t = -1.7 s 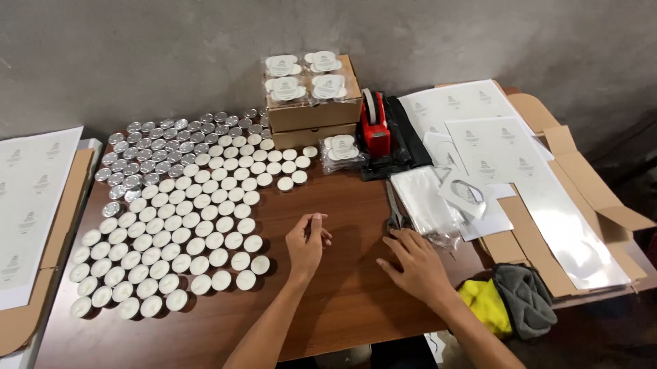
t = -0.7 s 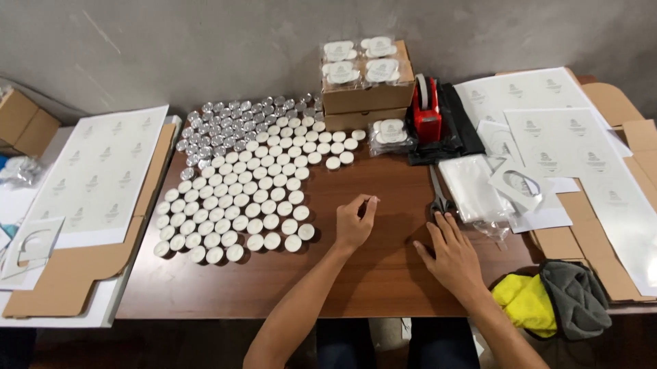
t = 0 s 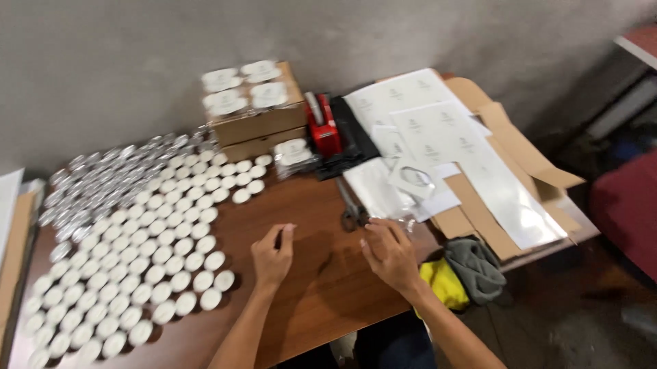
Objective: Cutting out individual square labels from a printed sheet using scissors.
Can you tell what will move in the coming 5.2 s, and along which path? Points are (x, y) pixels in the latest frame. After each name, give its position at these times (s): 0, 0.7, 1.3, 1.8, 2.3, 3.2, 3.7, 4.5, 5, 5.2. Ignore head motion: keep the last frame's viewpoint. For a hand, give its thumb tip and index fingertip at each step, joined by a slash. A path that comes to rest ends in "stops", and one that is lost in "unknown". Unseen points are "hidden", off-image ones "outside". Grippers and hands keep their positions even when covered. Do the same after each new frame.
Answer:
printed label sheet: (474, 164) (466, 151) (477, 129) (339, 219) (305, 223) (312, 229) (315, 230) (318, 233) (310, 231) (316, 230)
black-handled scissors: (350, 208) (350, 208) (350, 208) (350, 208) (350, 208) (350, 208) (367, 227) (398, 260) (344, 287) (339, 281)
paper scrap with oval hole: (413, 179) (413, 179) (413, 179) (383, 199) (355, 217) (422, 164) stops
left hand: (288, 227)/(294, 230) (284, 226)/(291, 228) (286, 228)/(293, 228) (271, 228)/(278, 211) (256, 235)/(261, 224) (272, 231)/(269, 217) (273, 233)/(270, 219) (273, 230)/(275, 219) (272, 227)/(277, 218) (275, 228)/(282, 221)
right hand: (362, 241)/(366, 227) (471, 181)/(512, 171) (519, 144)/(520, 135) (387, 241)/(387, 231) (355, 230)/(340, 199) (384, 213)/(380, 198) (365, 219)/(361, 197) (394, 258)/(387, 250) (352, 294)/(360, 297) (344, 290)/(356, 289)

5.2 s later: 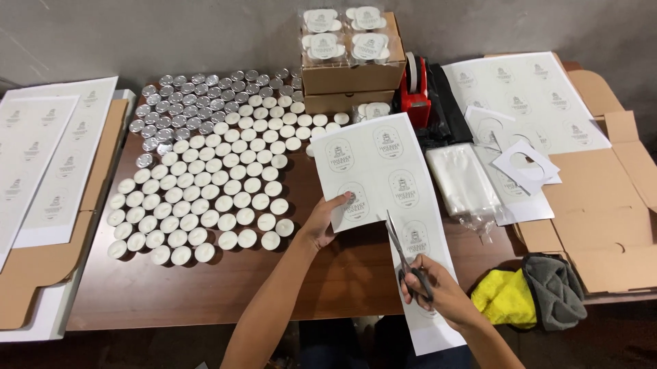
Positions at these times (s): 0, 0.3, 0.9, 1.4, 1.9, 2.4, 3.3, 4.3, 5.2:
printed label sheet: (398, 207) (402, 209) (401, 209) (406, 214) (407, 215) stops
black-handled scissors: (406, 264) (399, 257) (398, 253) (396, 245) (395, 238) (394, 231) (395, 219) (391, 214) (390, 205)
left hand: (351, 192)/(356, 187) (354, 197)/(358, 190) (354, 197)/(356, 187) (359, 200)/(361, 192) (360, 201)/(362, 193) (363, 202)/(364, 193) stops
right hand: (404, 274)/(416, 277) (396, 267)/(407, 270) (393, 266)/(410, 268) (392, 256)/(407, 259) (388, 248)/(398, 252) (387, 241)/(397, 247) (392, 227)/(398, 235) (385, 230)/(390, 222) (384, 219)/(393, 218)

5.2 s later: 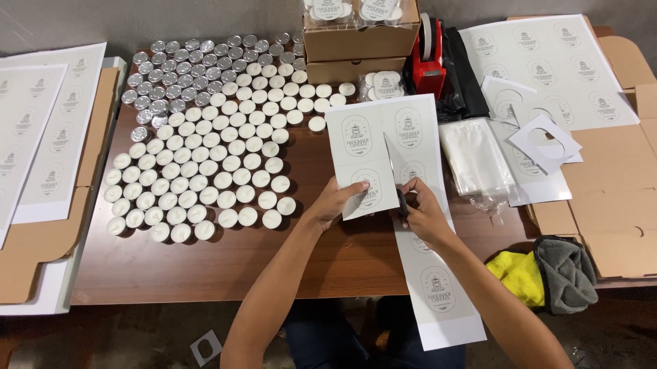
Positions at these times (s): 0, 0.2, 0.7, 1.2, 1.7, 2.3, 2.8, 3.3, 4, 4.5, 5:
printed label sheet: (413, 200) (412, 196) (418, 204) (415, 202) (415, 200) (415, 202) (420, 213) (423, 229) (423, 229) (423, 229) (430, 229)
black-handled scissors: (396, 184) (395, 182) (399, 175) (395, 171) (393, 166) (391, 165) (397, 157) (400, 155) (375, 197) (379, 203) (379, 203)
cut label piece: hidden hidden hidden hidden hidden hidden hidden (366, 166) (332, 148) stops
left hand: (369, 185)/(371, 176) (367, 183)/(370, 174) (371, 188)/(374, 176) (371, 187)/(374, 177) (374, 190)/(376, 179) (370, 184)/(369, 175) (372, 192)/(374, 180) (373, 190)/(375, 178) (347, 169)/(342, 148) stops
right hand: (388, 199)/(398, 197) (386, 197)/(397, 193) (393, 183)/(397, 187) (387, 183)/(397, 179) (382, 184)/(394, 174) (386, 183)/(393, 179) (392, 162)/(395, 171) (390, 159)/(399, 166) (379, 210)/(385, 204) (404, 220)/(445, 194) (409, 229)/(451, 195)

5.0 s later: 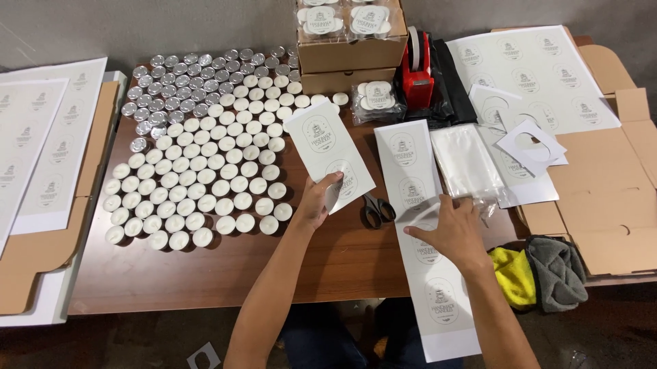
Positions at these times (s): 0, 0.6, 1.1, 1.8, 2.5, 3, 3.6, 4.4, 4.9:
printed label sheet: (424, 231) (459, 224) (600, 182) (583, 181) stops
black-handled scissors: (374, 206) (374, 206) (374, 206) (374, 207) (438, 151) (430, 151) (380, 194) (381, 190) (380, 188)
cut label piece: (328, 157) (332, 156) (335, 156) (352, 147) (375, 155) (371, 150) (331, 129) (350, 139) (354, 141)
left hand: (345, 174)/(341, 158) (344, 175)/(341, 161) (345, 175)/(343, 160) (350, 177)/(341, 166) (346, 178)/(334, 150) (345, 166)/(342, 157) (315, 154)/(310, 154) (340, 158)/(339, 162) (343, 161)/(341, 166)
right hand: (405, 232)/(444, 199) (439, 218)/(481, 168) (596, 157)/(640, 126) (376, 220)/(394, 208) (423, 161)/(422, 171) (394, 153)/(406, 142) (372, 206)/(387, 220) (372, 203)/(388, 207) (370, 201)/(387, 207)

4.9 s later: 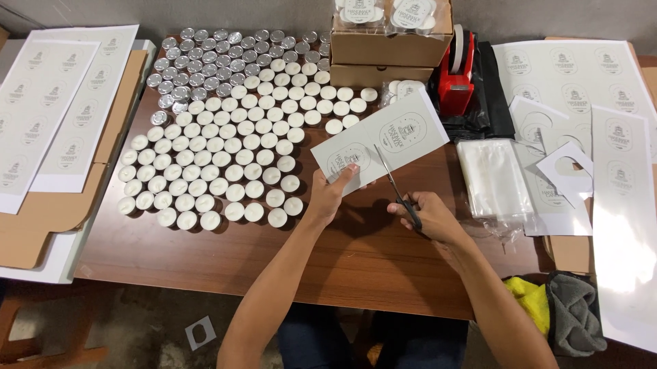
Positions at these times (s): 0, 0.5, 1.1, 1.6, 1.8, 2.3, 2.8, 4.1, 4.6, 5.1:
black-handled scissors: (398, 195) (403, 189) (409, 187) (443, 176) (455, 173) (444, 171) (445, 165) (389, 195) stops
cut label piece: (378, 142) (383, 158) (371, 171) (378, 176) (388, 178) (385, 170) (380, 174) (356, 162) (359, 163) (361, 165)
left hand: (363, 162)/(360, 167) (379, 175)/(373, 184) (386, 179)/(380, 187) (390, 180)/(389, 186) (384, 178)/(384, 189) (373, 174)/(372, 174) (390, 190)/(384, 179) (374, 173)/(363, 166) (377, 176)/(365, 166) (379, 177)/(367, 167)
right hand: (385, 207)/(402, 216) (388, 198)/(405, 211) (393, 190)/(410, 207) (401, 184)/(420, 189) (412, 186)/(431, 188) (407, 184)/(422, 188) (412, 173)/(424, 182) (373, 207)/(384, 222) (375, 206)/(388, 221) (375, 204)/(390, 219)

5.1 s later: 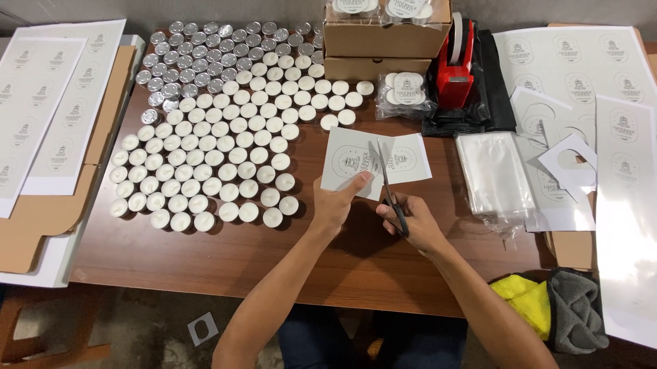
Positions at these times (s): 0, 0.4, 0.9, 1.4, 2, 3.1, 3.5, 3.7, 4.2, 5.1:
left hand: (374, 176)/(362, 166) (377, 174)/(363, 164) (376, 177)/(362, 165) (372, 178)/(361, 160) (366, 170)/(349, 149) (372, 175)/(363, 161) (372, 175)/(365, 160) (370, 175)/(366, 160) (377, 172)/(372, 154) (363, 180)/(362, 164)

